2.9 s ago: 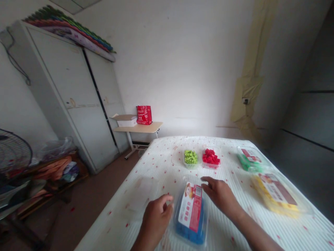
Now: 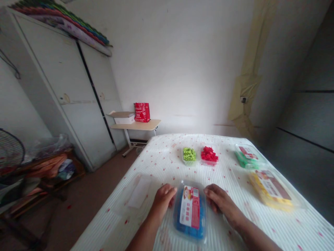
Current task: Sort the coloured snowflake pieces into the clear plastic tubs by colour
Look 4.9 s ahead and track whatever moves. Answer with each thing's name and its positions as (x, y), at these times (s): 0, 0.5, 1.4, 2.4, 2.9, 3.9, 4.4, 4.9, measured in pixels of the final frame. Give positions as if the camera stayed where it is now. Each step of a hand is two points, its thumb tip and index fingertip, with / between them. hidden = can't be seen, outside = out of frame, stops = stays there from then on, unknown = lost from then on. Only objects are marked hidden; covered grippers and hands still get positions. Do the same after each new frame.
lidded tub of blue pieces: (190, 211) (190, 211) (198, 207) outside outside (296, 228) stops
tub of lime green pieces: (189, 155) (189, 155) (189, 155) (189, 155) (189, 155) (189, 155) (189, 155) (186, 164)
left hand: (177, 188)/(172, 196) (177, 219)/(168, 228) (186, 218)/(177, 229) (197, 222)/(189, 233) (197, 222)/(189, 232) (185, 215)/(181, 221) (144, 206)/(139, 191) (141, 204)/(138, 192)
right hand: (206, 189)/(207, 196) (204, 231)/(207, 236) (210, 218)/(215, 222) outside outside unknown

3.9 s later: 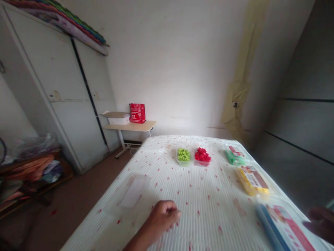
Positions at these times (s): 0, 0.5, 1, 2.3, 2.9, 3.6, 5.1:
tub of lime green pieces: (183, 156) (183, 156) (180, 164) (174, 182) stops
plain clear plastic lid: (131, 192) (133, 192) (134, 194) (133, 193) (122, 176) (172, 175) (175, 180)
left hand: (178, 213)/(174, 219) (137, 206)/(132, 192) (134, 205)/(131, 193) (127, 201)/(130, 193) (117, 188)/(119, 181) (160, 171)/(163, 172) (169, 162)/(166, 167)

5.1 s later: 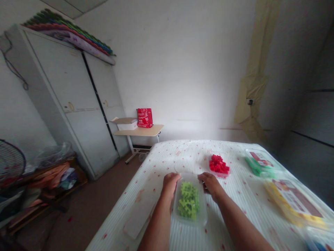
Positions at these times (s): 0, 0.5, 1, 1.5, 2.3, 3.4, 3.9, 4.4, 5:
tub of lime green pieces: (189, 200) (189, 202) (189, 201) (189, 203) (190, 202) (215, 212) (247, 225) (246, 201) (239, 167)
tub of red pieces: (219, 165) (219, 165) (219, 165) (219, 165) (219, 165) (219, 165) (219, 165) (211, 167) (195, 188)
plain clear plastic lid: (189, 197) (189, 198) (190, 199) (190, 200) (190, 200) (216, 209) (249, 223) (249, 199) (240, 165)
left hand: (181, 174)/(178, 180) (181, 176)/(179, 181) (178, 176)/(177, 182) (178, 189)/(179, 188) (180, 190)/(179, 194) (195, 198)/(200, 199) (209, 184)/(211, 172) (208, 175)/(207, 174) (188, 203)/(187, 199)
right hand: (199, 176)/(201, 180) (199, 179)/(202, 181) (198, 182)/(201, 187) (200, 194)/(204, 200) (200, 195)/(202, 199) (210, 243)/(208, 203) outside/(232, 223) (255, 230)/(231, 204) (234, 170)/(228, 167)

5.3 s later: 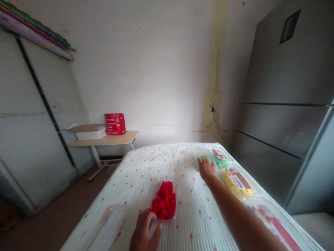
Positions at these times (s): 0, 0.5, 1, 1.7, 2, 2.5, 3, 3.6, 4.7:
tub of red pieces: (164, 201) (161, 214) stops
clear lid with red and white label: (108, 230) (108, 230) (109, 234) (124, 210) (152, 207) (161, 210) stops
left hand: (157, 224)/(157, 219) outside/(134, 237) outside/(105, 238) (99, 222)/(107, 216) (132, 209)/(136, 203) (144, 214)/(147, 211) (149, 191)/(150, 195) (155, 186)/(151, 194) (152, 188)/(149, 195)
right hand: (203, 164)/(199, 162) (182, 180)/(178, 176) (178, 186)/(175, 181) (176, 184)/(174, 182) (170, 186)/(167, 177) (177, 190)/(172, 186) (173, 185)/(173, 188) (172, 184)/(176, 189) (173, 182)/(176, 191)

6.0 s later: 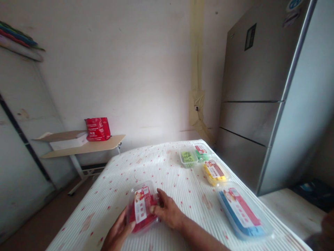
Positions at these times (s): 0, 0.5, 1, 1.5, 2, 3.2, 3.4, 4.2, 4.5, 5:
tub of red pieces: (143, 210) (180, 192) (196, 182) (196, 181) (196, 181) (197, 182) (197, 182) (195, 183) (177, 193) (111, 219)
clear lid with red and white label: (142, 204) (180, 188) (196, 179) (195, 178) (195, 178) (196, 179) (196, 179) (194, 179) (177, 190) (111, 215)
left hand: (132, 217)/(133, 203) (175, 198)/(171, 187) (191, 187)/(190, 175) (179, 180)/(177, 176) (185, 181)/(182, 177) (186, 184)/(184, 177) (186, 183)/(184, 178) (186, 184)/(183, 190) (166, 192)/(164, 198) (99, 223)/(102, 220)
right hand: (149, 210)/(155, 188) (222, 169)/(218, 155) (234, 162)/(232, 164) (227, 162)/(223, 163) (226, 163)/(222, 164) (226, 169)/(225, 166) (226, 164)/(223, 165) (229, 163)/(225, 166) (230, 163)/(225, 166) (251, 160)/(242, 164)

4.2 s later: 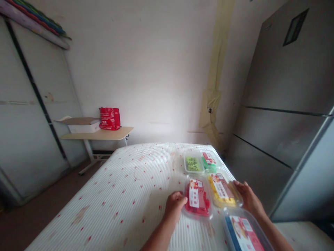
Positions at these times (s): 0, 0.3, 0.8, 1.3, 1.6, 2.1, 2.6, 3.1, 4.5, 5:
lidded tub of blue pieces: (246, 233) (246, 233) (246, 233) (246, 233) (246, 233) (246, 233) (246, 233) (246, 233) (246, 233) (201, 233)
tub of lime green pieces: (193, 164) (193, 164) (193, 164) (193, 164) (193, 164) (193, 164) (193, 164) (190, 165) (131, 171) (131, 171)
tub of red pieces: (197, 198) (175, 207) (101, 221) (114, 222) (139, 209) (124, 196) (108, 176) stops
plain clear plastic lid: (193, 162) (193, 162) (193, 162) (193, 162) (193, 162) (193, 162) (193, 162) (191, 163) (130, 169) (130, 169)
clear lid with red and white label: (197, 194) (175, 202) (101, 216) (115, 216) (141, 204) (124, 191) (108, 171) stops
left hand: (186, 198)/(182, 203) (163, 203)/(160, 209) (88, 223)/(92, 220) (102, 221)/(102, 224) (128, 210)/(124, 216) (112, 195)/(110, 198) (99, 175)/(99, 173) (96, 179)/(94, 175) (102, 179)/(91, 174) (94, 183)/(84, 180)
right hand: (242, 182)/(237, 184) (244, 182)/(237, 184) (275, 187)/(261, 188) unknown

